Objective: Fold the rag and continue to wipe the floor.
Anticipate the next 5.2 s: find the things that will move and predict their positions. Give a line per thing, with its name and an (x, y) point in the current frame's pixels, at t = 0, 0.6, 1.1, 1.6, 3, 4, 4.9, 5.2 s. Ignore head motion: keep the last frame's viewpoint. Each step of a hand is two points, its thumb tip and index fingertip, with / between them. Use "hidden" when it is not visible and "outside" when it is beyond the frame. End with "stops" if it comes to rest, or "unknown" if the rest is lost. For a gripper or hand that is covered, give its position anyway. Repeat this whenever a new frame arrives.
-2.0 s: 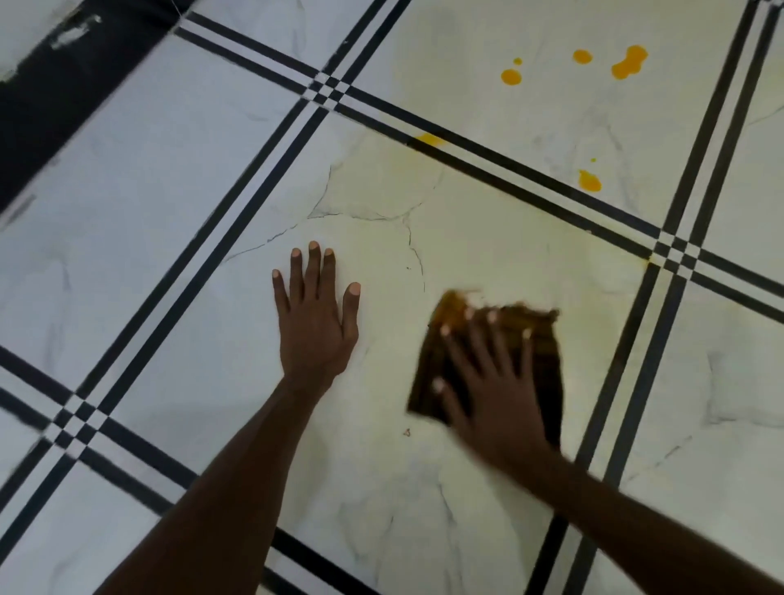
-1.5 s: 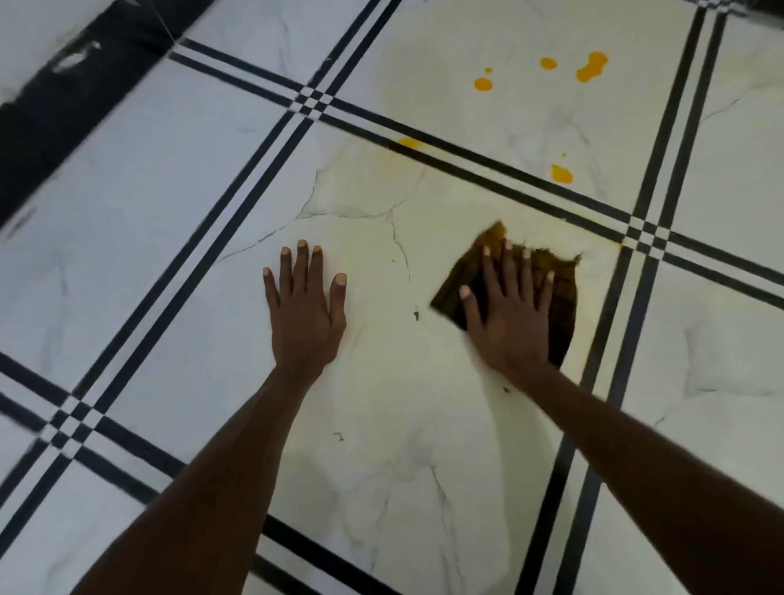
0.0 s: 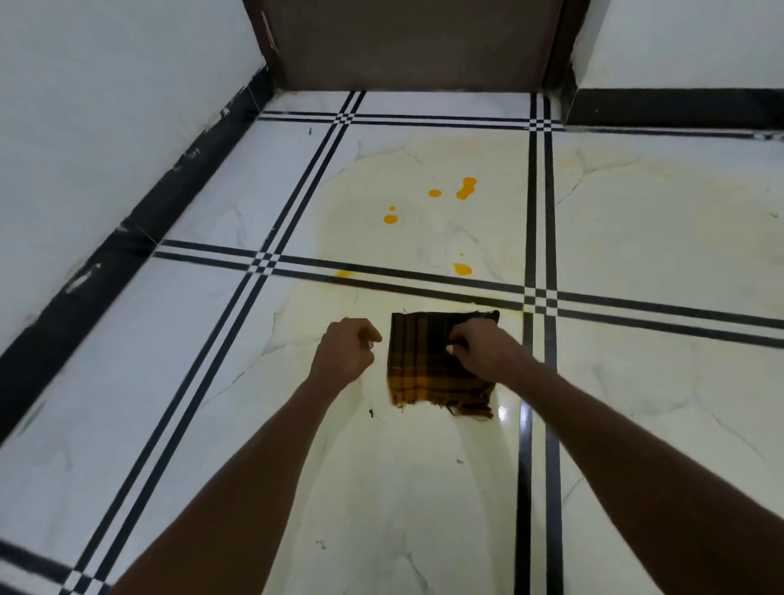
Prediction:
dark green and orange plaid rag: (441, 362) (430, 315) (414, 282) (399, 298) (358, 269) (463, 266) (401, 211) (465, 188)
left hand: (360, 354)/(376, 343) (291, 330)/(270, 316) (288, 333)/(268, 313) (287, 330)/(268, 312) (286, 329)/(271, 312) (337, 290)/(325, 273) (368, 254)/(360, 236) (369, 254)/(359, 236)
right hand: (450, 349)/(450, 348) (415, 319)/(428, 294) (391, 278)/(403, 256) (391, 300)/(387, 276) (337, 282)/(336, 261) (444, 269)/(448, 247) (386, 217)/(383, 205) (447, 192)/(447, 175)

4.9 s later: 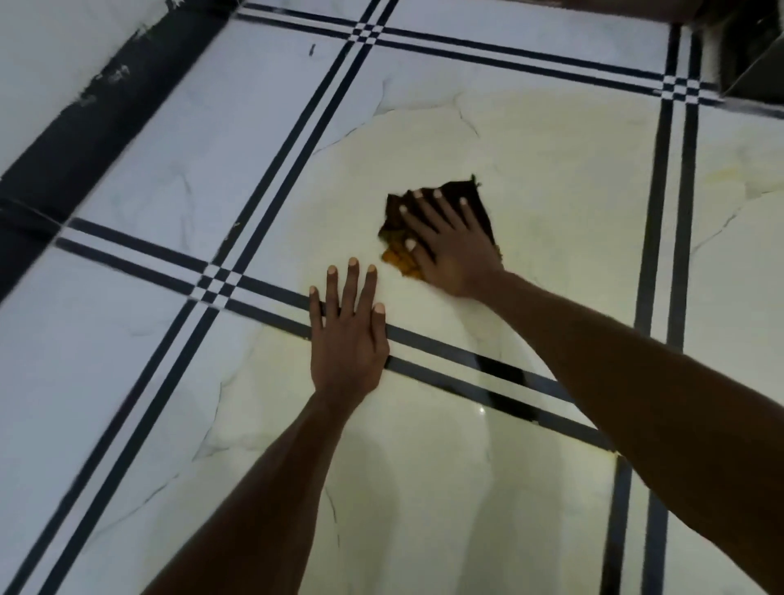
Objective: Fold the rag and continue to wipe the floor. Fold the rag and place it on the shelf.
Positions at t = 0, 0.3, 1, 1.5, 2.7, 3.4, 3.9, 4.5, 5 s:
dark green and orange plaid rag: (439, 231) (548, 203) (441, 203) (473, 318) (483, 358) (524, 426) hidden hidden hidden
left hand: (376, 306)/(368, 268) (377, 305)/(365, 268) (377, 305)/(359, 269) (379, 306)/(361, 269) (387, 313)/(370, 287) (540, 371)/(507, 359) unknown
right hand: (413, 241)/(410, 211) (517, 206)/(520, 172) (414, 211)/(411, 179) (440, 326)/(441, 284) (459, 366)/(462, 322) (610, 365)/(585, 345) unknown

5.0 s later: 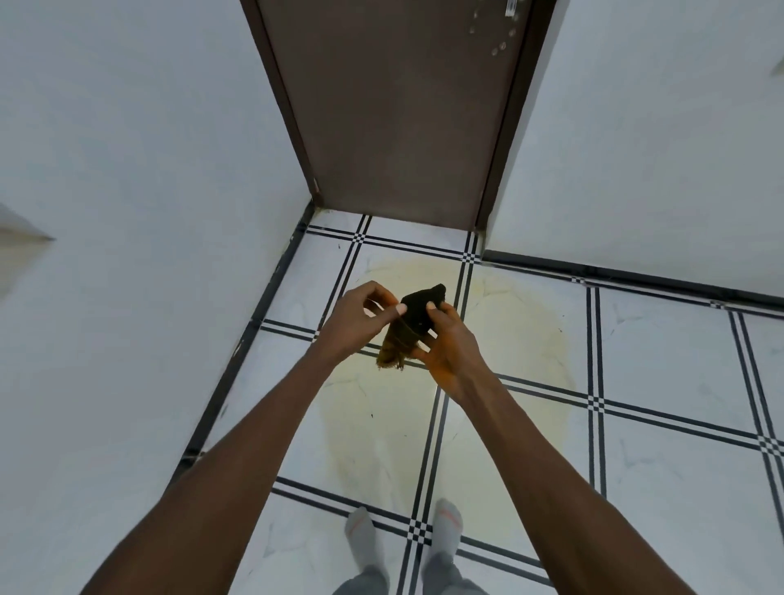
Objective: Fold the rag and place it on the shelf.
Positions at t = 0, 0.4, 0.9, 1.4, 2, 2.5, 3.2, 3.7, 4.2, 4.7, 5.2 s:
dark green and orange plaid rag: (409, 324) (408, 308) (405, 318) (385, 286) (348, 297) (414, 333) (376, 284) (371, 377) (348, 320) (370, 321) (367, 318)
left hand: (402, 305)/(392, 302) (417, 320)/(402, 304) (400, 269)/(398, 268) (397, 247)/(395, 237) (356, 244)/(336, 234) (386, 318)/(359, 277) (323, 245)/(339, 256) (333, 283)/(355, 309) (312, 268)/(306, 273) (342, 297)/(333, 271) (340, 302)/(336, 280)
right hand: (428, 308)/(426, 300) (433, 287)/(411, 289) (424, 304)/(425, 290) (422, 295)/(438, 275) (375, 259)/(375, 253) (386, 259)/(386, 253) (423, 234)/(409, 247) (394, 281)/(375, 304) (383, 279)/(374, 285) (398, 290)/(400, 273) (396, 298)/(391, 267)

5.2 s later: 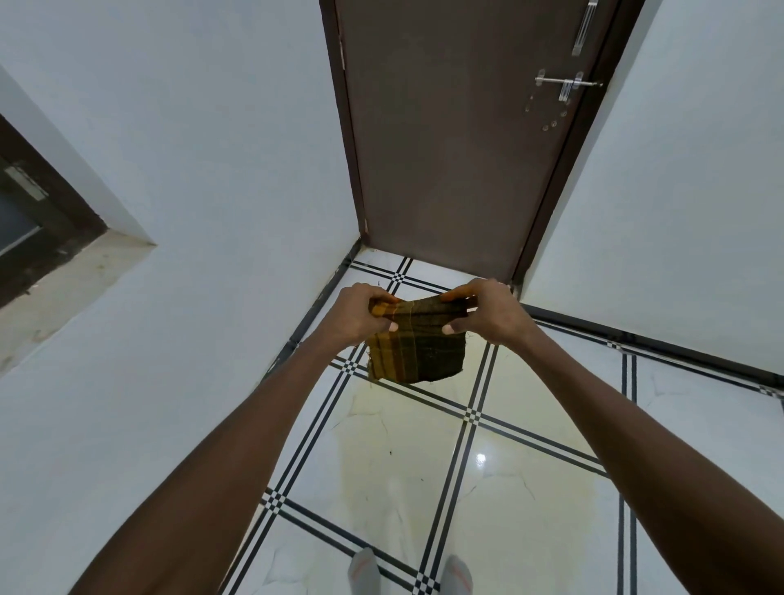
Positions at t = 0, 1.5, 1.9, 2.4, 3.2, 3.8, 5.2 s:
dark green and orange plaid rag: (418, 341) (421, 339) (421, 353) (424, 345) (215, 533) hidden hidden
left hand: (397, 323)/(395, 304) (393, 288)/(394, 304) (401, 322)/(390, 310) (402, 349)/(398, 325) (157, 533)/(167, 522) unknown
right hand: (447, 327)/(444, 299) (469, 302)/(454, 311) (457, 341)/(455, 316) (459, 333)/(446, 320) (238, 506)/(231, 487) unknown

